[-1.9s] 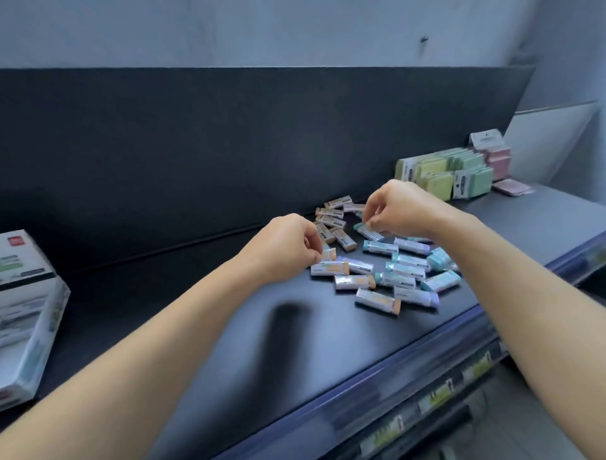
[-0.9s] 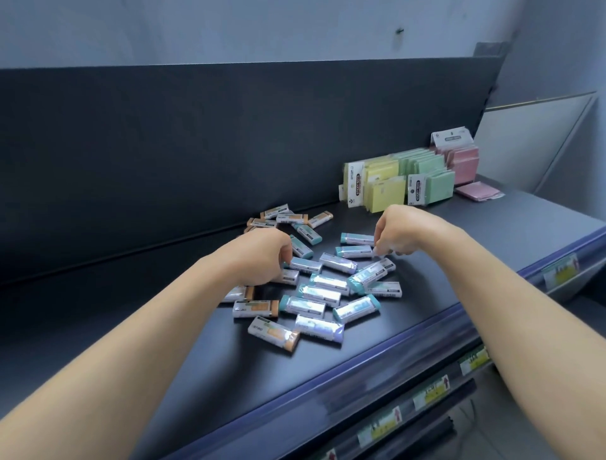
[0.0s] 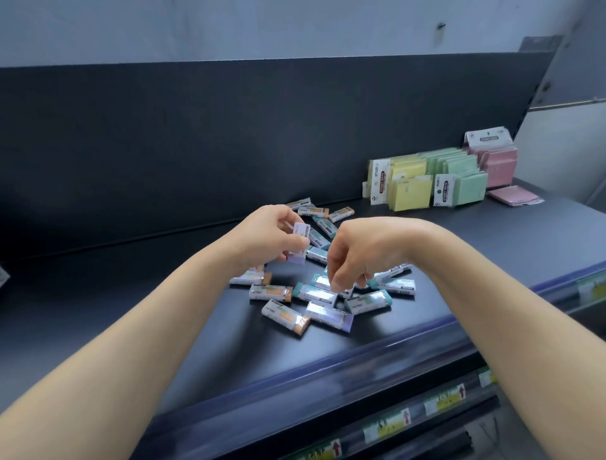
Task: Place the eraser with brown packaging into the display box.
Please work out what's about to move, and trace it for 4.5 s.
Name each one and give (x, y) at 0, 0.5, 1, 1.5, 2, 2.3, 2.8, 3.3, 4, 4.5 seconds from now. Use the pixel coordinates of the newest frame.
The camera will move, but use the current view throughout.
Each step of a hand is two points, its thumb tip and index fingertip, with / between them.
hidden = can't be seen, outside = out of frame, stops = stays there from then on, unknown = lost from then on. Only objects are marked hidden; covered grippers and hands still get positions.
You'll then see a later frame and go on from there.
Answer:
purple-ended eraser: (299, 243) (283, 255) (241, 264) (86, 246) outside outside outside outside outside outside
purple-ended eraser: (329, 316) (331, 318) (312, 306) (112, 219) outside outside outside outside outside outside
left hand: (307, 243)/(305, 234) (284, 253)/(280, 246) (238, 260)/(237, 251) (74, 242)/(59, 235) outside outside outside outside outside outside
right hand: (328, 286)/(333, 287) (324, 316)/(336, 307) (318, 300)/(311, 294) (111, 214)/(108, 208) outside outside outside outside outside outside

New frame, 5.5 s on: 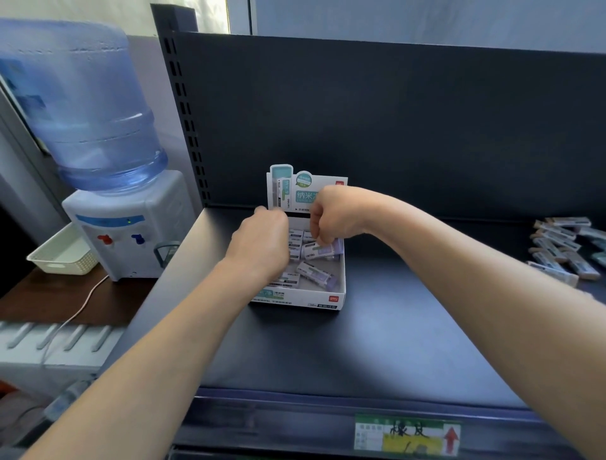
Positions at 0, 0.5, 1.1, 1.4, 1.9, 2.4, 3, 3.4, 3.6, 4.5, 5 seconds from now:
purple-ended eraser: (322, 249) (323, 251) (320, 262) (324, 260) (324, 257) (323, 258) (331, 265) (331, 265) hidden hidden hidden
left hand: (277, 244)/(274, 223) (286, 258)/(302, 236) (302, 267)/(311, 259) (323, 279)/(319, 263) (315, 276)/(312, 259) (307, 271)/(306, 261) (384, 217)/(387, 222) (570, 238)/(572, 245) (592, 250)/(590, 254) outside outside
right hand: (322, 238)/(316, 237) (322, 240)/(316, 236) (322, 250)/(310, 248) (324, 240)/(308, 243) (323, 241)/(304, 240) (316, 253)/(313, 245) (403, 200)/(395, 207) outside outside outside outside

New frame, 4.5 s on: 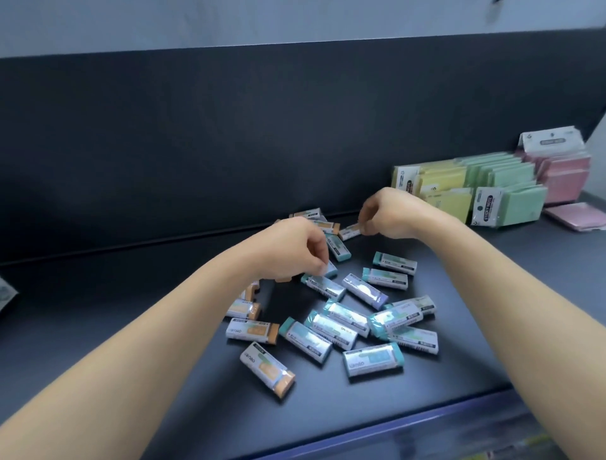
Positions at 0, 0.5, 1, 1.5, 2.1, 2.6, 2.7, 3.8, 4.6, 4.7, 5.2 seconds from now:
purple-ended eraser: (365, 290) (366, 292) (364, 279) (322, 238) (326, 190) (359, 188) (362, 191) (329, 194) outside outside outside
purple-ended eraser: hidden hidden hidden hidden hidden hidden (316, 217) (280, 198) outside outside outside
left hand: (326, 266)/(325, 268) (338, 315)/(342, 303) (321, 298)/(326, 294) (237, 269)/(245, 268) (250, 243)/(258, 241) (287, 220)/(313, 202) (291, 222)/(318, 211) (287, 207)/(292, 191) outside outside outside
right hand: (362, 230)/(360, 228) (353, 296)/(362, 276) (350, 286)/(353, 273) (313, 229)/(316, 236) (321, 179)/(317, 178) (357, 179)/(349, 177) (359, 182)/(352, 181) (324, 184)/(319, 174) outside outside outside

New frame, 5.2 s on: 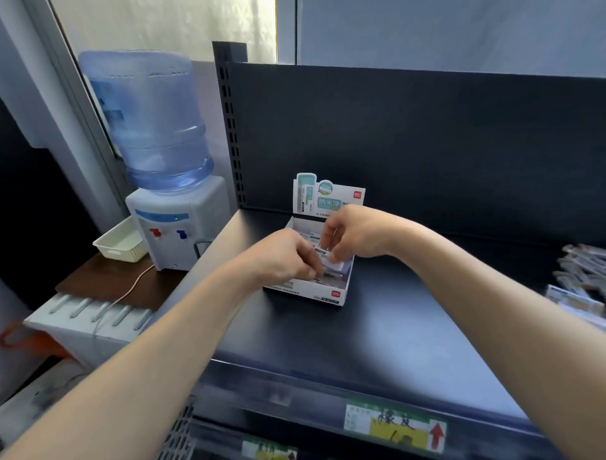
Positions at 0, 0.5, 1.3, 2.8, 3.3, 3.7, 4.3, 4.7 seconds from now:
brown-ended eraser: outside outside outside outside outside outside outside (483, 251)
brown-ended eraser: outside outside outside outside outside outside outside (508, 236)
left hand: (313, 276)/(323, 275) (313, 284)/(313, 272) (446, 246)/(453, 249) outside outside outside outside (480, 248)/(487, 241)
right hand: (329, 257)/(321, 249) (329, 272)/(321, 265) (450, 245)/(444, 250) outside outside outside outside (516, 226)/(504, 217)

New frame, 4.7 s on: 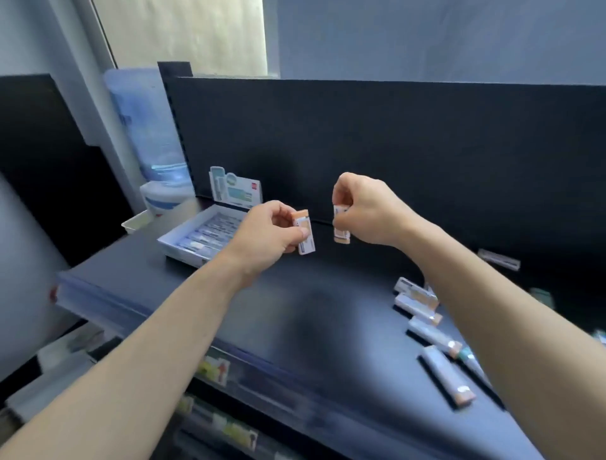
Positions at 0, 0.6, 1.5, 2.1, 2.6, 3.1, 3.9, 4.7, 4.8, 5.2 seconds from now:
brown-ended eraser: (303, 232) (203, 218) (207, 214) (219, 222) stops
brown-ended eraser: (342, 224) (239, 199) (222, 205) (226, 213) (227, 210) (225, 215) stops
brown-ended eraser: (435, 285) (435, 285) (435, 285) (435, 285) (435, 285) (435, 285) (435, 285) (436, 282) (436, 283) (432, 269)
brown-ended eraser: (468, 296) (468, 296) (468, 296) (468, 296) (468, 296) (468, 296) (468, 296) (468, 290) (468, 290) (483, 269)
left hand: (307, 231)/(303, 223) (205, 217)/(188, 209) (204, 207)/(197, 202) (213, 217)/(208, 208) (213, 212)/(215, 203) (296, 210)/(296, 210) (427, 272)/(428, 276) (448, 291)/(422, 275) (447, 292)/(422, 275) (445, 273)/(427, 267)
right hand: (344, 214)/(336, 206) (235, 198)/(240, 191) (233, 203)/(227, 201) (238, 208)/(229, 208) (237, 200)/(229, 203) (320, 203)/(318, 205) (495, 285)/(490, 285) (464, 289)/(476, 284) (468, 287)/(476, 282) (485, 273)/(493, 279)

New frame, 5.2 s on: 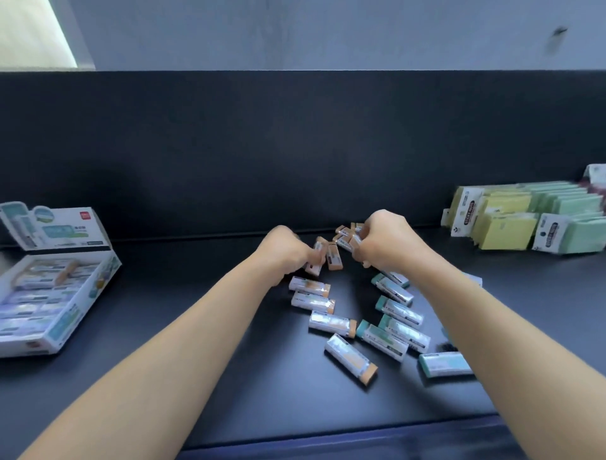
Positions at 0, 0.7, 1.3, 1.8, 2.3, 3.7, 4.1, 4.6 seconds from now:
brown-ended eraser: (316, 256) (224, 249) outside outside outside (5, 312) stops
brown-ended eraser: (356, 244) (253, 220) (43, 246) outside (7, 283) outside outside outside
left hand: (328, 257)/(311, 256) (232, 252)/(226, 251) (20, 281)/outside outside outside (5, 309)/outside (29, 258)/(26, 262) (244, 267)/(239, 271)
right hand: (358, 247)/(366, 250) (245, 218)/(246, 213) (31, 233)/(58, 235) (10, 262)/(22, 253) (31, 274)/(26, 274) (43, 278)/(37, 282) (66, 247)/(67, 257) (289, 240)/(290, 242)

